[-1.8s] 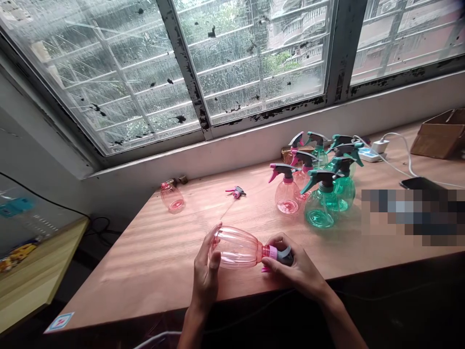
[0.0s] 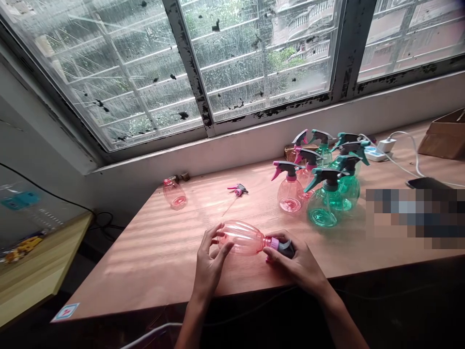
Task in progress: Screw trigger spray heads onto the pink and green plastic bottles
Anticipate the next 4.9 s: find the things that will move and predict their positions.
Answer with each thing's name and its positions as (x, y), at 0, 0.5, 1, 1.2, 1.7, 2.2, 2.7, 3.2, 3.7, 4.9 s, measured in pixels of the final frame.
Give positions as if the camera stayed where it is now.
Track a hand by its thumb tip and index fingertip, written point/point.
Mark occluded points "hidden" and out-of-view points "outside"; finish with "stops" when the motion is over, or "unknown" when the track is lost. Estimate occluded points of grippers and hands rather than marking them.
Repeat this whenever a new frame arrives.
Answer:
pink plastic bottle: (243, 238) (242, 234) (243, 230) (245, 228) (247, 230) (246, 229) (247, 232) (248, 231) (245, 229) (242, 232)
pink and grey spray head: (282, 248) (282, 247) (283, 247) (286, 244) (288, 243) (286, 244) (289, 242) (289, 243) (284, 242) (290, 254)
left hand: (231, 241)/(223, 225) (233, 241)/(221, 225) (231, 243)/(223, 223) (232, 246)/(224, 224) (237, 246)/(225, 228) (236, 243)/(225, 224) (237, 246)/(223, 221) (243, 251)/(226, 228) (234, 239)/(223, 224) (237, 249)/(222, 221)
right hand: (263, 249)/(264, 242) (263, 248)/(264, 241) (266, 246)/(266, 240) (270, 243)/(271, 237) (270, 244)/(272, 235) (268, 246)/(269, 236) (271, 242)/(273, 234) (272, 241)/(272, 236) (266, 246)/(267, 234) (267, 257)/(274, 248)

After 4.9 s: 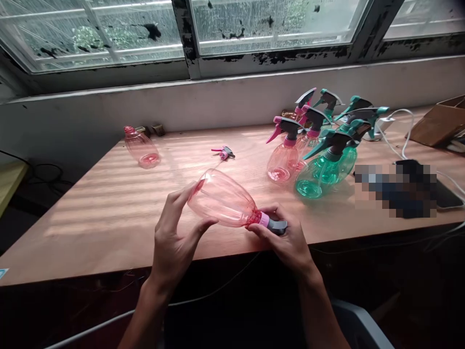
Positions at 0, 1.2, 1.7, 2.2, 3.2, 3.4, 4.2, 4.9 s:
pink plastic bottle: (222, 200) (217, 216) (216, 229) (215, 260) (258, 195) (267, 183) stops
pink and grey spray head: (273, 225) (274, 232) (282, 241) (275, 237) (273, 165) (283, 151) stops
pink plastic bottle: (142, 149) (142, 149) (142, 149) (142, 149) (142, 149) (142, 149) (139, 146) (169, 153)
pink and grey spray head: (224, 153) (224, 153) (224, 153) (224, 153) (224, 153) (224, 153) (216, 151) (231, 139)
left hand: (214, 219)/(197, 186) (198, 238)/(192, 193) (202, 224)/(192, 187) unknown
right hand: (248, 227)/(255, 218) (258, 223)/(257, 224) (259, 241)/(264, 234) (269, 224)/(252, 242) (256, 196)/(298, 166) (261, 180)/(304, 151) (206, 149)/(218, 139) (225, 136)/(236, 135)

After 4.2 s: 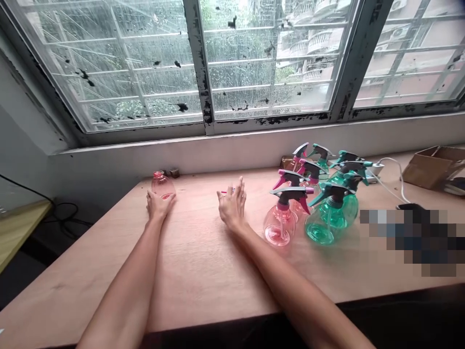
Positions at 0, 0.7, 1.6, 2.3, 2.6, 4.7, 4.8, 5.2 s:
pink plastic bottle: (162, 188) (187, 194) (193, 195) (198, 193) (197, 192) (206, 194) stops
pink and grey spray head: (230, 193) (242, 181) (219, 188) (225, 187) hidden hidden hidden (231, 186)
left hand: (176, 193)/(164, 185) (186, 194)/(188, 194) (183, 190)/(185, 188) (191, 194)/(189, 188) (188, 191)/(187, 187) (197, 194)/(196, 191) stops
right hand: (221, 192)/(231, 182) (237, 179)/(247, 177) (212, 187)/(212, 185) (214, 187)/(213, 185) unknown

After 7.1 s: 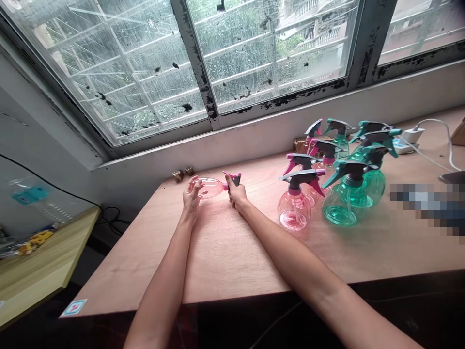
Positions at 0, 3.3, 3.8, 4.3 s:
pink plastic bottle: (210, 188) (269, 173) stops
pink and grey spray head: (233, 180) (267, 148) stops
right hand: (224, 180)/(225, 180) (213, 182)/(217, 177) unknown

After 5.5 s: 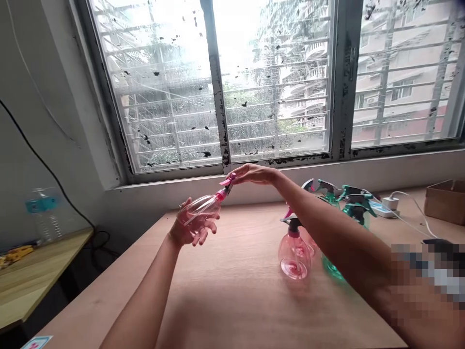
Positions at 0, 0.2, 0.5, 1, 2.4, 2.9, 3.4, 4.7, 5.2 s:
pink plastic bottle: (295, 256) (295, 256) (295, 256) (295, 256) outside outside outside (198, 255) (198, 255)
pink and grey spray head: (294, 224) (294, 224) (294, 224) (294, 224) outside outside (371, 337) (282, 258) (282, 258)
pink plastic bottle: (200, 212) (165, 263) (193, 261) hidden (211, 259) stops
pink and grey spray head: (228, 184) (227, 194) (249, 234) (257, 258) stops
green plastic bottle: (336, 266) (336, 266) (336, 266) (336, 266) (336, 266) (336, 266) (336, 266) outside outside
green and grey spray head: (338, 222) (338, 222) (338, 222) (338, 222) (338, 222) (338, 222) (338, 222) (359, 275) (384, 268)
left hand: (190, 199)/(217, 222) (170, 236)/(208, 255) (198, 259)/(193, 245) unknown
right hand: (232, 187)/(226, 183) (238, 195)/(230, 190) (264, 232)/(255, 230) (261, 247)/(255, 236) outside outside (359, 339)/(348, 332) (330, 270)/(346, 286) (394, 274)/(389, 264)

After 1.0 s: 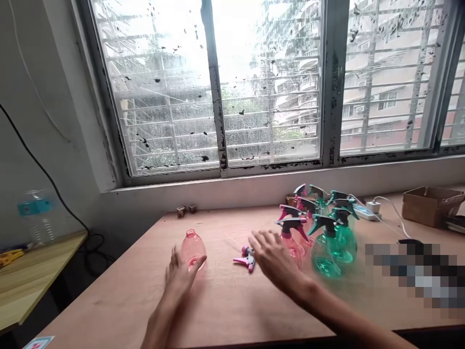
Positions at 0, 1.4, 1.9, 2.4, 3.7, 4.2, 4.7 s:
pink plastic bottle: (291, 250) outside outside outside (199, 255) stops
pink and grey spray head: (292, 225) (336, 327) outside (350, 323) (276, 259) stops
green plastic bottle: (328, 256) (328, 256) (328, 256) (328, 256) (329, 330) outside (171, 259)
green and grey spray head: (324, 225) (324, 225) (324, 225) (324, 225) (338, 267) (359, 262) (280, 273)
right hand: (256, 248)/(251, 237) (366, 325)/outside (371, 347)/outside (337, 320)/(330, 317) (313, 263)/(327, 276) (364, 266)/(361, 258) (281, 264)/(273, 245)

